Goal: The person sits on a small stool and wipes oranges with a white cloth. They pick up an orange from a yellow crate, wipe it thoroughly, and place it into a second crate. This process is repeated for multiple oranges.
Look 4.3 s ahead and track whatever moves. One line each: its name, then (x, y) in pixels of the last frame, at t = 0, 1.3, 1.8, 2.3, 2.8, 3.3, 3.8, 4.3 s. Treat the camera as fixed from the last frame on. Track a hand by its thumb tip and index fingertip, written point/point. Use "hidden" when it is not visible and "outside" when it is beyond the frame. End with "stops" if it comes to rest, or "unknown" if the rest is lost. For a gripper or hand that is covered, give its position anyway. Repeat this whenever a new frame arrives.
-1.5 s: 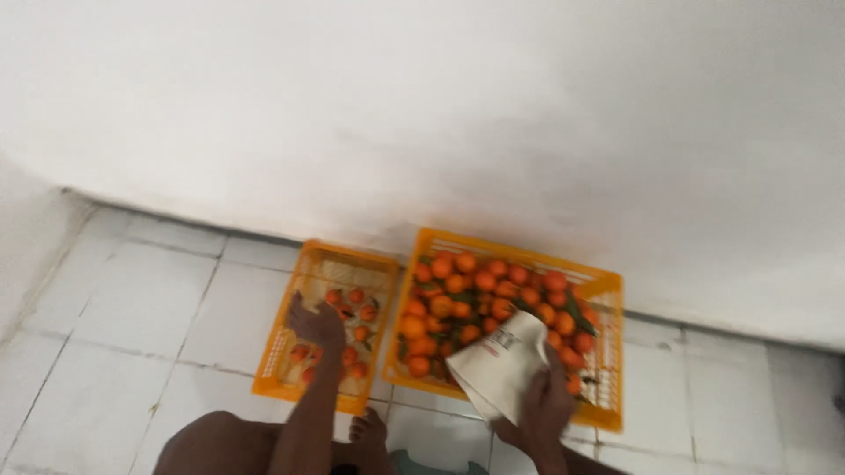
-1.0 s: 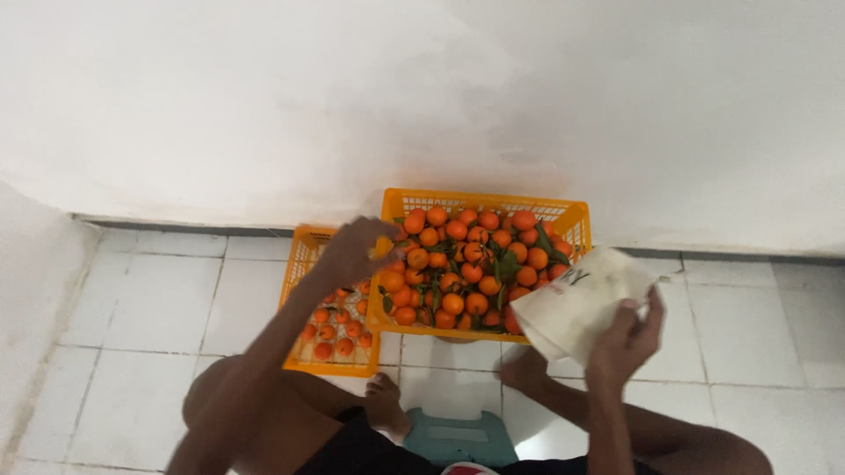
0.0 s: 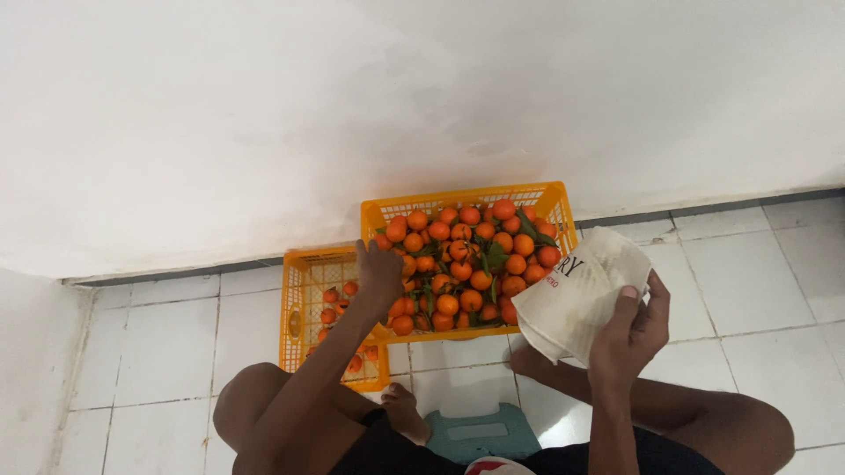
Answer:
white cloth with printed lettering: (581, 296) (479, 302) (470, 273) (471, 274) (468, 270) (468, 272) (463, 288) (468, 280)
small orange: hidden (452, 269) (453, 274) (452, 272) (459, 294) (459, 292) (458, 288) (456, 277)
left hand: (395, 284)/(387, 283) (455, 286)/(454, 254) (457, 293)/(462, 259) (453, 290)/(461, 258) (453, 303)/(464, 276) (457, 306)/(465, 272) (459, 301)/(455, 275) (454, 294)/(447, 276)
right hand: (632, 290)/(643, 271) (502, 295)/(497, 280) (483, 310)/(476, 271) (485, 311)/(473, 274) (485, 312)/(472, 274) (484, 311)/(473, 270) (479, 311)/(470, 270) (473, 306)/(475, 264)

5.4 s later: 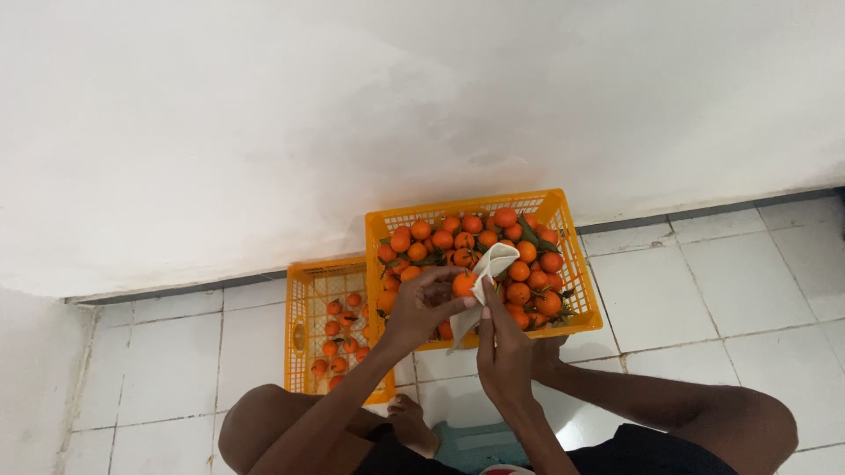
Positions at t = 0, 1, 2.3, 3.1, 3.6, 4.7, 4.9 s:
white cloth with printed lettering: (482, 284) (472, 290) (478, 294) (476, 297) (473, 296) (465, 286) (474, 283)
small orange: (465, 285) (457, 281) (469, 291) (466, 291) (462, 288) (484, 295) (484, 296)

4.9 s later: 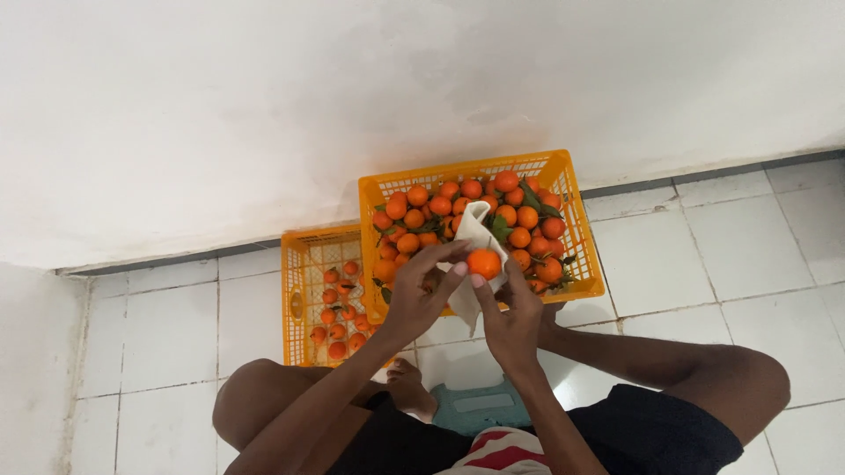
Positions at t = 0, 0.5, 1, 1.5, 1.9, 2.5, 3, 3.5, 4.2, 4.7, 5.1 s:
white cloth with printed lettering: (473, 251) (485, 236) (487, 238) (482, 248) (481, 250) (473, 252) (470, 252) (471, 248) stops
small orange: (483, 264) (479, 264) (477, 263) (470, 262) (465, 252) (461, 258) (460, 264) (457, 252) (455, 254) (452, 252) (461, 264)
left hand: (461, 265)/(468, 243) (466, 268)/(474, 249) (466, 275)/(475, 241) (461, 274)/(471, 242) (461, 265)/(466, 231) (459, 267)/(468, 238) (455, 270)/(468, 245) (453, 263)/(460, 235) (465, 274)/(458, 238) (461, 270)/(451, 236) (468, 284)/(462, 247)
right hand: (481, 278)/(496, 252) (476, 279)/(496, 239) (474, 282)/(494, 243) (487, 281)/(485, 244) (491, 283)/(483, 248) (492, 285)/(472, 253) (494, 286)/(472, 255) (489, 285)/(469, 252) (484, 289)/(468, 252) (482, 290)/(465, 254) (487, 287)/(473, 254)

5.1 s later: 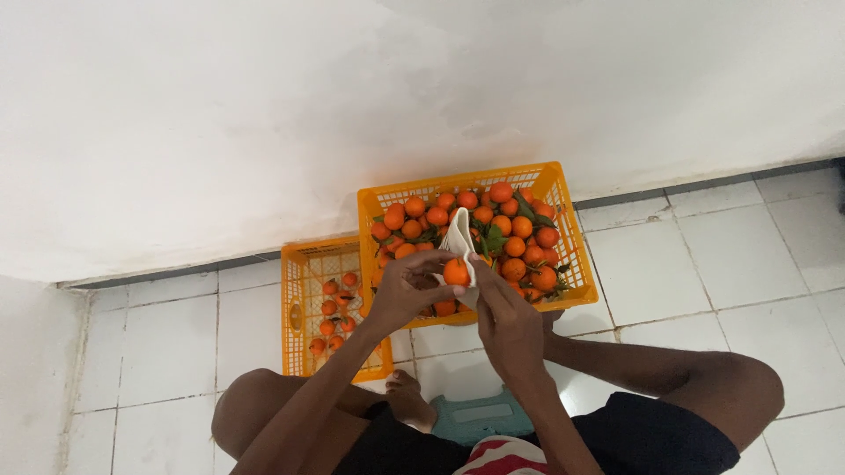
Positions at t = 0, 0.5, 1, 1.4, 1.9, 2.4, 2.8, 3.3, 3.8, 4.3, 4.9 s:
white cloth with printed lettering: (462, 252) (462, 278) (470, 273) (460, 281) (466, 278) (464, 278) (461, 276) (463, 280) (461, 284) (476, 268) (482, 260)

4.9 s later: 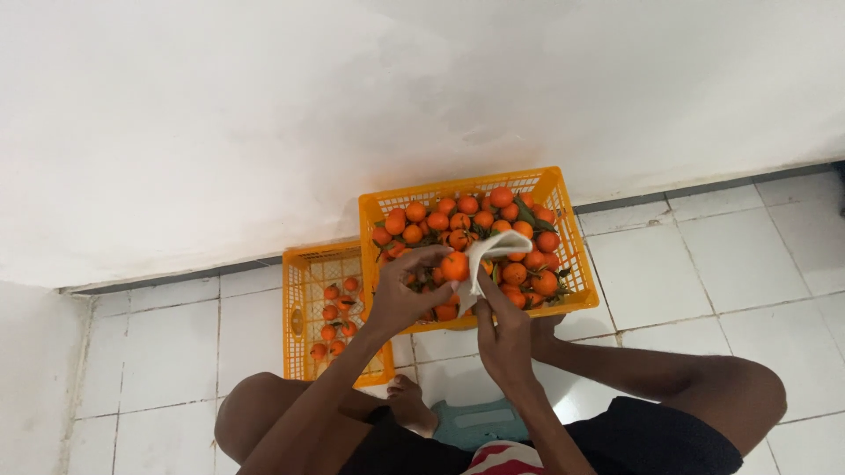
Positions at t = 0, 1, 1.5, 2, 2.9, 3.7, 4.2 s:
white cloth with printed lettering: (482, 264) (478, 264) (471, 267) (473, 263) (460, 258) (472, 283) (476, 288)
small orange: (454, 267) (457, 280) (452, 276) (460, 270) (461, 281) stops
left hand: (457, 286)/(450, 251) (456, 294)/(457, 262) (449, 292)/(451, 259) (463, 287)/(456, 250) (471, 298)/(457, 263) (464, 293)/(460, 255) (467, 299)/(464, 262)
right hand: (487, 300)/(481, 268) (495, 295)/(477, 263) (487, 298)/(470, 266) (488, 299)/(480, 265) (491, 297)/(478, 262) (490, 284)/(478, 260) (492, 280)/(481, 301)

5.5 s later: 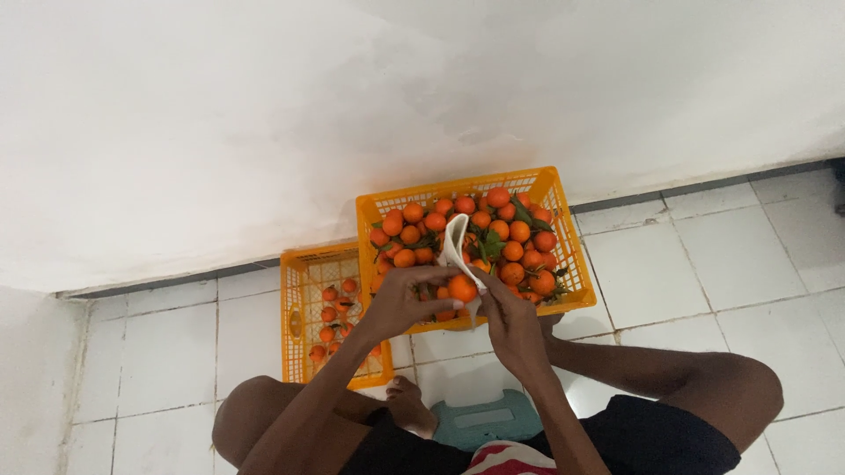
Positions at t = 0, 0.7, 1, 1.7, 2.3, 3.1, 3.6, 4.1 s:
white cloth with printed lettering: (461, 261) (469, 257) (458, 289) (447, 293) (445, 299) (456, 294) (463, 291) hidden
small orange: (462, 288) (452, 268) (457, 268) (453, 266) (462, 273) (379, 239) (295, 271) hidden
left hand: (460, 304)/(463, 269) (460, 285)/(452, 249) (466, 286)/(454, 250) (456, 286)/(451, 253) (463, 289)/(458, 256) (388, 258)/(370, 227) (306, 277)/(291, 271) (316, 314)/(306, 297)
right hand: (487, 292)/(469, 269) (481, 294)/(467, 269) (477, 285)/(459, 285) (482, 284)/(464, 279) (481, 290)/(466, 285) (496, 284)/(486, 277) (467, 315)/(496, 273) unknown

